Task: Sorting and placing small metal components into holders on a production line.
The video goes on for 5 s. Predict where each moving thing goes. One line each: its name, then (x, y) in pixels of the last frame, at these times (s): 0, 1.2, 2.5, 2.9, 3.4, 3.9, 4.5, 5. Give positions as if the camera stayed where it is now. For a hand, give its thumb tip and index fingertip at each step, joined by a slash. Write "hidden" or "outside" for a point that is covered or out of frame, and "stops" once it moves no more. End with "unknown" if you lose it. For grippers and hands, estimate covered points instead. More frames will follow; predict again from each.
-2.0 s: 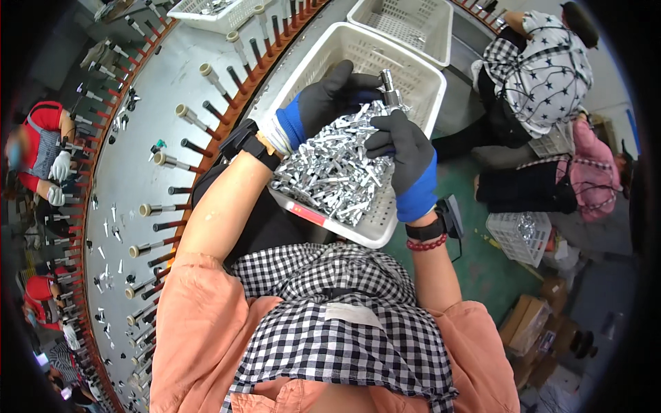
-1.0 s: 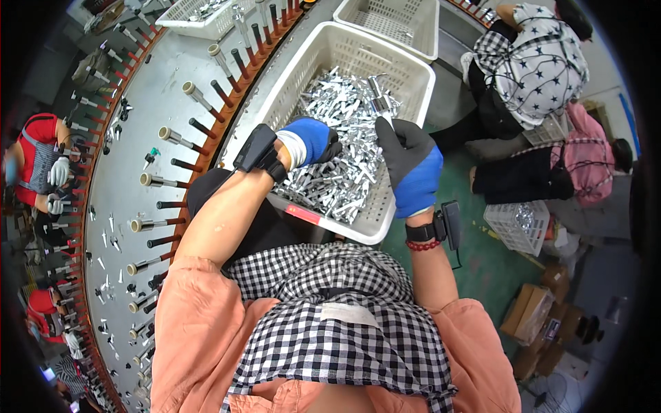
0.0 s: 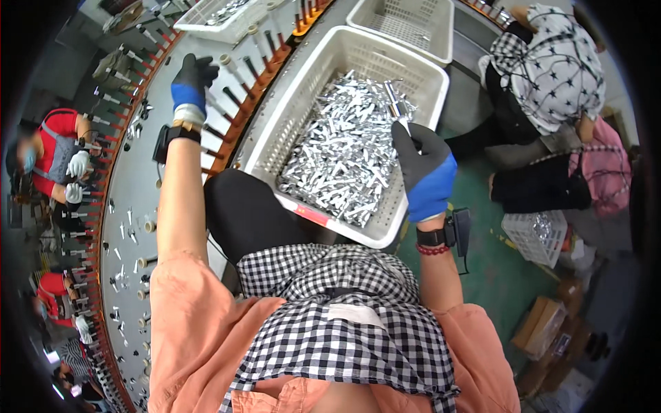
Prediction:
chrome pump dispenser head: (397, 106) (396, 110) (407, 110) (401, 111) (373, 116) (284, 125) (166, 325) hidden
left hand: (187, 58)/(199, 62) (216, 52)/(213, 43) (314, 92)/(317, 89) (299, 88)/(306, 86) (377, 146)/(384, 129) (303, 159)/(306, 127) (176, 334)/(161, 323) (171, 272)/(157, 250)
right hand: (391, 129)/(393, 129) (398, 135)/(406, 129) (408, 136)/(409, 137) (401, 135)/(402, 137) (381, 147)/(383, 135) (356, 162)/(354, 147) (313, 147)/(312, 143) (362, 133)/(362, 127)

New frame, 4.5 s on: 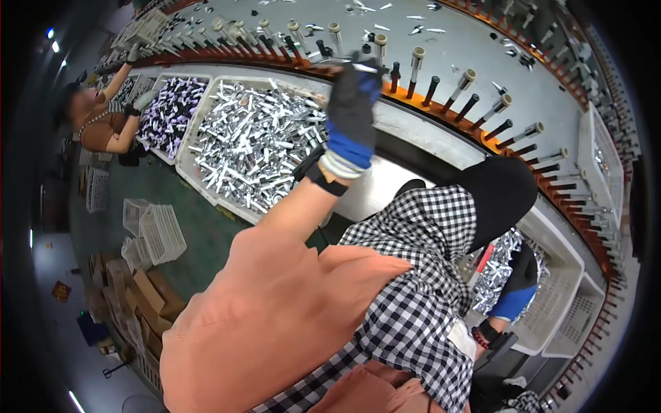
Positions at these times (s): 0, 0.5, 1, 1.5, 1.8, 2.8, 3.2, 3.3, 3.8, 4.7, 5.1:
left hand: (355, 79)/(361, 58) (470, 110)/(481, 91) (592, 165)/(595, 161) (572, 157)/(560, 154) (574, 267)/(561, 261) (550, 287)/(554, 293) (519, 279)/(522, 278) (514, 276)/(518, 274) (520, 280)/(521, 277) (528, 302)/(527, 296) (518, 298)/(517, 293)
right hand: (527, 252)/(524, 245) (523, 287)/(525, 284) (509, 325)/(517, 340) (506, 308)/(518, 323) (513, 315)/(523, 330) (524, 303)/(521, 296) (534, 354)/(535, 341) (532, 355)/(533, 342) (540, 361)/(545, 356) (517, 335)/(524, 341) (518, 334)/(530, 347)

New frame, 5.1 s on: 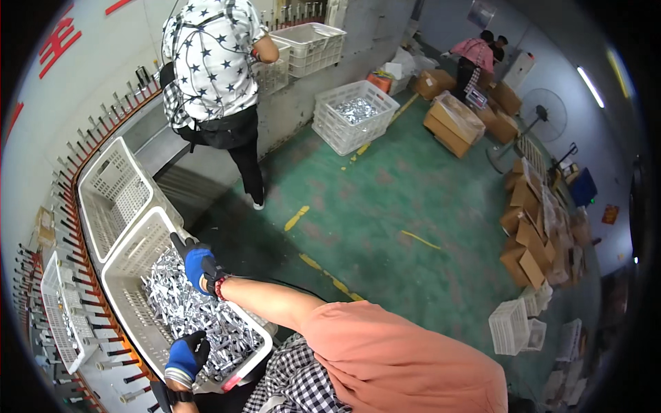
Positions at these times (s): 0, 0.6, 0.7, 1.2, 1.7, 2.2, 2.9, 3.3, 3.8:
left hand: (207, 343)/(204, 336) (205, 339)/(201, 329) (206, 339)/(202, 328) (207, 340)/(205, 331) (208, 338)/(206, 329) (209, 334)/(205, 325) (203, 335)/(198, 326) stops
right hand: (192, 256)/(177, 230) (192, 249)/(176, 223) (191, 247)/(176, 220) (192, 248)/(175, 223) (193, 245)/(177, 218) (195, 242)/(193, 235) (189, 253)/(175, 228) (190, 253)/(176, 229) (188, 252)/(170, 234)

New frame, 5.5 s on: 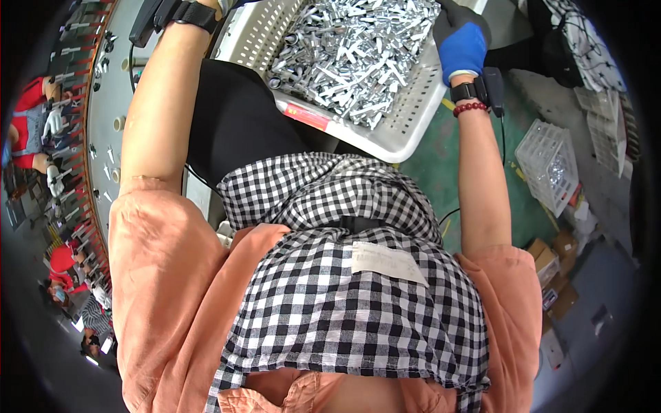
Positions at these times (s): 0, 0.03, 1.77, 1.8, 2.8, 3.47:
left hand: outside outside (323, 4)/outside (324, 4)/outside unknown
right hand: (453, 16)/outside (450, 16)/outside (451, 17)/(445, 2) (450, 16)/(447, 0) (469, 4)/outside (469, 6)/outside

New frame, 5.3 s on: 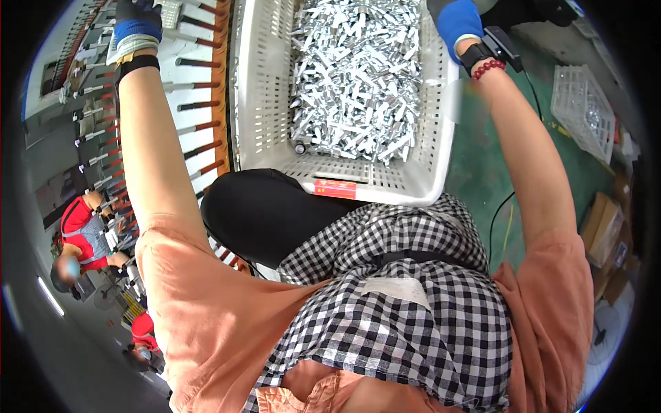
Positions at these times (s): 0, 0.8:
left hand: (121, 4)/outside outside
right hand: outside (438, 9)/outside

